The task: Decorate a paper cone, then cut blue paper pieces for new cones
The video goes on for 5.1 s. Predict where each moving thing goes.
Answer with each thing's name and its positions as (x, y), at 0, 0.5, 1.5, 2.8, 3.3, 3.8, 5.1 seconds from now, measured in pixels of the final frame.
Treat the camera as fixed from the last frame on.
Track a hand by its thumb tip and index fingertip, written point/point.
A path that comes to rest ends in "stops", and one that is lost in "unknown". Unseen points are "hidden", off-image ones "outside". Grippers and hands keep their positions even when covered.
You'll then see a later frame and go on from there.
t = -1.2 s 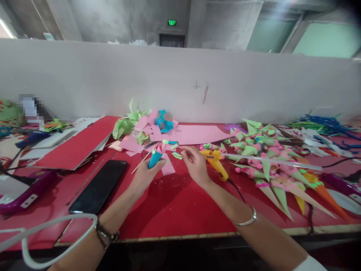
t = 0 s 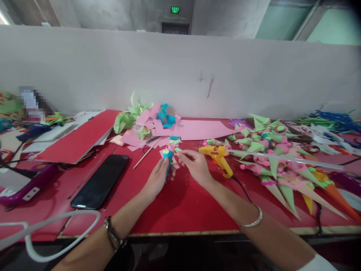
blue paper cone with pink and green top: (168, 157) (172, 160) (175, 163) (152, 152) (160, 156) (156, 154) (154, 154)
small light green paper piece: hidden hidden hidden (173, 165) (173, 157) stops
left hand: (171, 157)/(173, 168) (176, 159)/(177, 169) (180, 163)/(181, 168) (163, 157)/(157, 161) (172, 161)/(173, 158) (171, 158)/(169, 160) (169, 157)/(163, 162)
right hand: (178, 154)/(175, 155) (178, 154)/(179, 155) (176, 155)/(174, 153) (175, 168)/(168, 167) (176, 156)/(173, 154) (175, 158)/(169, 152) (176, 157)/(174, 159)

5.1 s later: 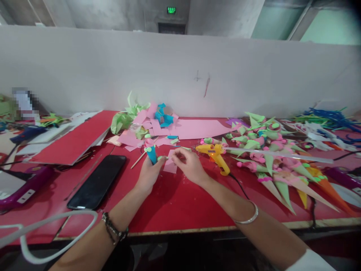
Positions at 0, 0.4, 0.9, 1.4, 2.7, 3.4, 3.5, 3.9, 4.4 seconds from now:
blue paper cone with pink and green top: (151, 154) (156, 152) (155, 152) (158, 153) (172, 161) stops
left hand: (166, 156)/(160, 161) (163, 157)/(160, 158) (161, 157)/(159, 159) (167, 156)/(165, 166) (182, 171)/(176, 175) (182, 170)/(175, 177) (181, 170)/(176, 177) stops
right hand: (173, 156)/(171, 158) (173, 158)/(167, 157) (175, 156)/(168, 152) (173, 155)/(172, 153) (174, 156)/(177, 147) (176, 157)/(171, 150) (176, 159)/(171, 150) (179, 161)/(171, 154) (176, 159)/(168, 152)

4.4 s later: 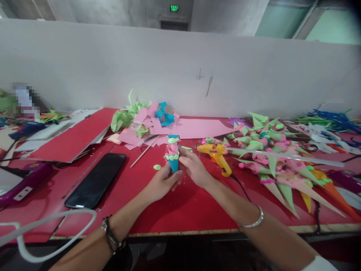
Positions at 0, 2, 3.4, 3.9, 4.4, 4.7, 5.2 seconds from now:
blue paper cone with pink and green top: (173, 161) (176, 171) (172, 172) (173, 176) stops
left hand: (183, 171)/(179, 177) (174, 177)/(177, 176) (168, 175)/(174, 171) (165, 175)/(166, 173) (164, 176)/(165, 174) (162, 175)/(165, 175) (163, 177)/(167, 176)
right hand: (177, 158)/(169, 151) (161, 181)/(163, 169) (162, 185)/(164, 168) (160, 191)/(157, 169) (158, 189)/(155, 170) (159, 185)/(160, 178) (161, 182)/(160, 176)

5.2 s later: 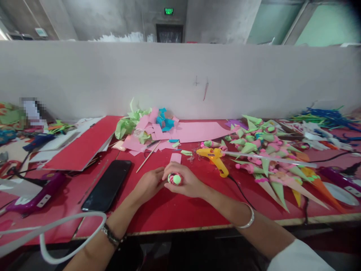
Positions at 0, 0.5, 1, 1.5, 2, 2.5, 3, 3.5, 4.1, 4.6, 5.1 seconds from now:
blue paper cone with pink and green top: (174, 179) (176, 172) (177, 171) (173, 176) (174, 179) (172, 183) (164, 173) (171, 168) (174, 161) stops
left hand: (167, 180)/(171, 180) (168, 181)/(172, 181) (173, 184)/(172, 188) (174, 185)/(174, 183) (172, 186)/(177, 186) (174, 190)/(176, 190) (175, 186)/(175, 188) (179, 185)/(178, 191) (178, 181)/(176, 191) (175, 179)/(173, 192) (176, 178)/(174, 192)
right hand: (166, 186)/(164, 181) (168, 181)/(165, 172) (170, 178)/(170, 175) (166, 186)/(168, 177) (165, 186)/(166, 184) (162, 201)/(160, 184) (165, 184)/(161, 169) (168, 173)/(166, 168) (169, 169)/(165, 172) stops

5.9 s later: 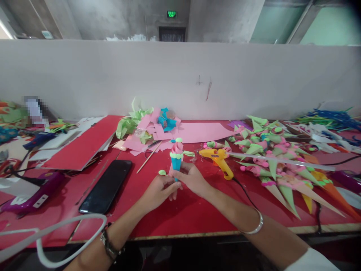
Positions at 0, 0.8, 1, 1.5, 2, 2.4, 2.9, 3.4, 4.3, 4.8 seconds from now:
blue paper cone with pink and green top: (177, 160) (178, 159) (179, 159) (179, 157) (178, 156) (176, 155) (168, 167) (166, 186) (156, 174) (159, 160)
left hand: (181, 182)/(177, 197) (181, 182)/(181, 194) (181, 181)/(181, 193) (180, 181)/(181, 194) (177, 177)/(178, 189) (176, 175)/(176, 192) (170, 175)/(163, 152) (180, 189)/(177, 178) (164, 172)/(160, 172) unknown
right hand: (170, 171)/(173, 175) (170, 169)/(167, 175) (170, 169)/(168, 176) (171, 167)/(169, 174) (171, 169)/(165, 169) (171, 169)/(167, 172) (167, 177)/(167, 179) (168, 185)/(164, 185) (165, 187)/(164, 187) (171, 167)/(171, 178)

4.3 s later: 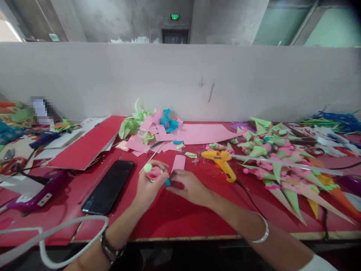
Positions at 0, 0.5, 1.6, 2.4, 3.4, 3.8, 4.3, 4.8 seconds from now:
blue paper cone with pink and green top: (158, 175) (161, 161) hidden hidden hidden hidden hidden hidden
right hand: (166, 188)/(166, 188) (173, 168)/(173, 179) unknown

